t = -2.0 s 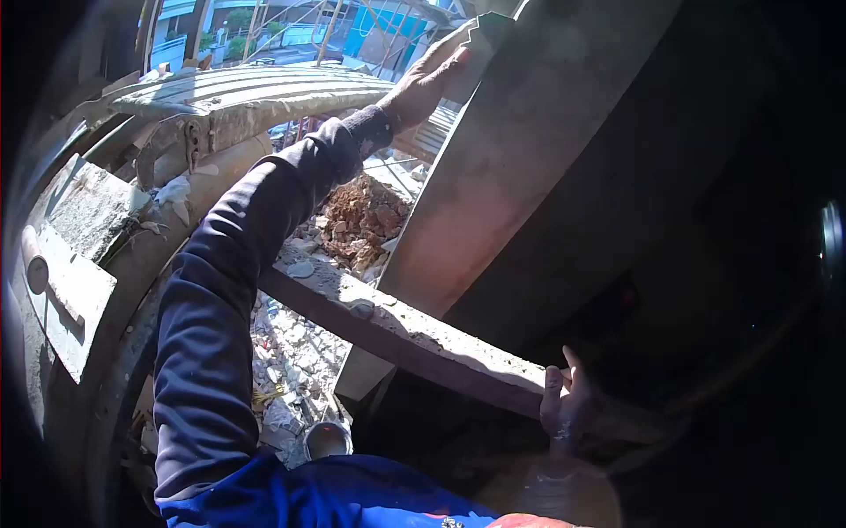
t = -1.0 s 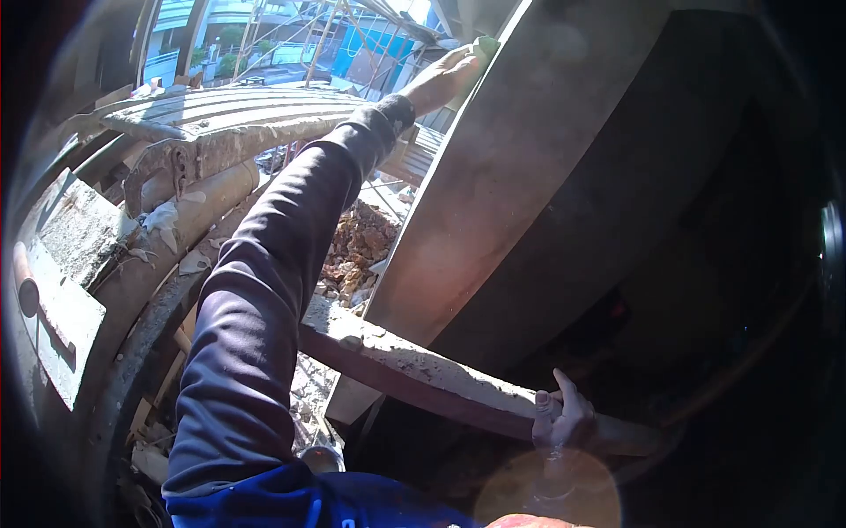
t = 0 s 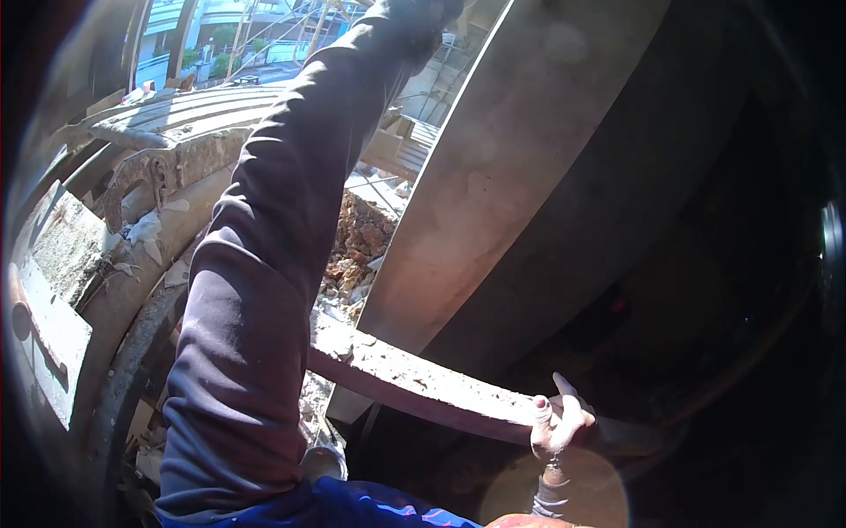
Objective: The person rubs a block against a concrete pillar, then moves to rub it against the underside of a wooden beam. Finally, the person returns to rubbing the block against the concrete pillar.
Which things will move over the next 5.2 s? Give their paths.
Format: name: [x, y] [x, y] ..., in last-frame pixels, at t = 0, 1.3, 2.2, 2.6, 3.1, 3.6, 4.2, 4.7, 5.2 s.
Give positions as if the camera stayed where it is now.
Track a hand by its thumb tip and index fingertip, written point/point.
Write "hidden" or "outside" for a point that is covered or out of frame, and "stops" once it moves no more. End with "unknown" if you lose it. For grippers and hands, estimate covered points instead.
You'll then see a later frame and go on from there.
green ridged sponge block: hidden [528, 422] outside outside outside outside outside outside [508, 43]
left hand: outside [455, 499]/[523, 397] [327, 298]/[304, 249] [325, 297]/[303, 259] [324, 298]/[304, 263] stops
right hand: [536, 397]/[559, 378] [556, 417]/[503, 397] outside [532, 16]/outside outside [537, 22]/outside [571, 18]/outside outside [505, 91]/[510, 40]

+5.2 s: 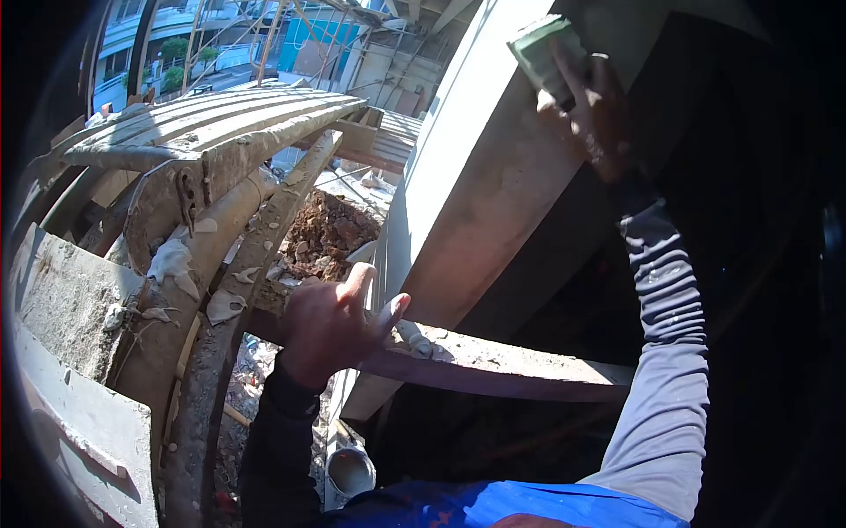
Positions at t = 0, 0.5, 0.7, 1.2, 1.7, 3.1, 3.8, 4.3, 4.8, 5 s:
green ridged sponge block: [549, 57] [526, 81] [533, 94] [485, 220] hidden [657, 305] [635, 331] stops
right hand: [544, 99]/[551, 55] [527, 116]/[534, 71] [545, 124]/[546, 78] [512, 233]/[487, 203] unknown

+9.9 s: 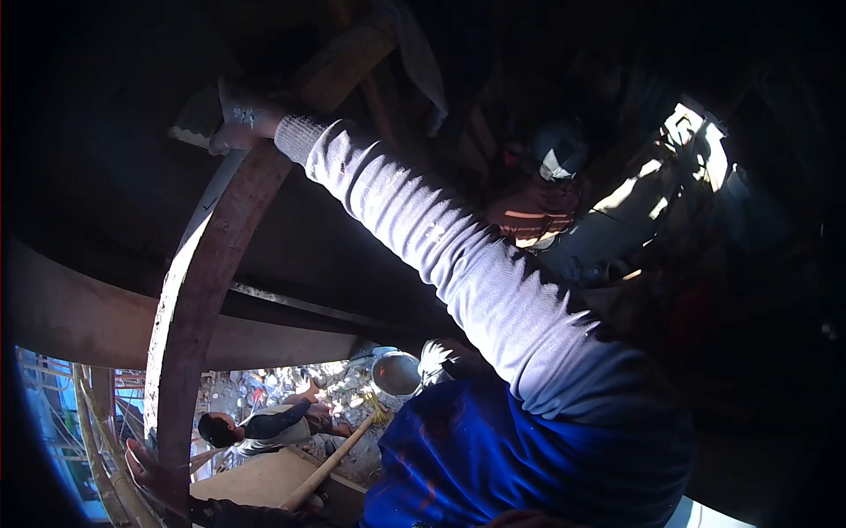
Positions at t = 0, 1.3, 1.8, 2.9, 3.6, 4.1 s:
left hand: [140, 450]/[124, 441] [134, 444]/[129, 441] [139, 444]/[135, 445] [136, 442]/[139, 451] [131, 448]/[129, 443] [128, 444]/[131, 444]

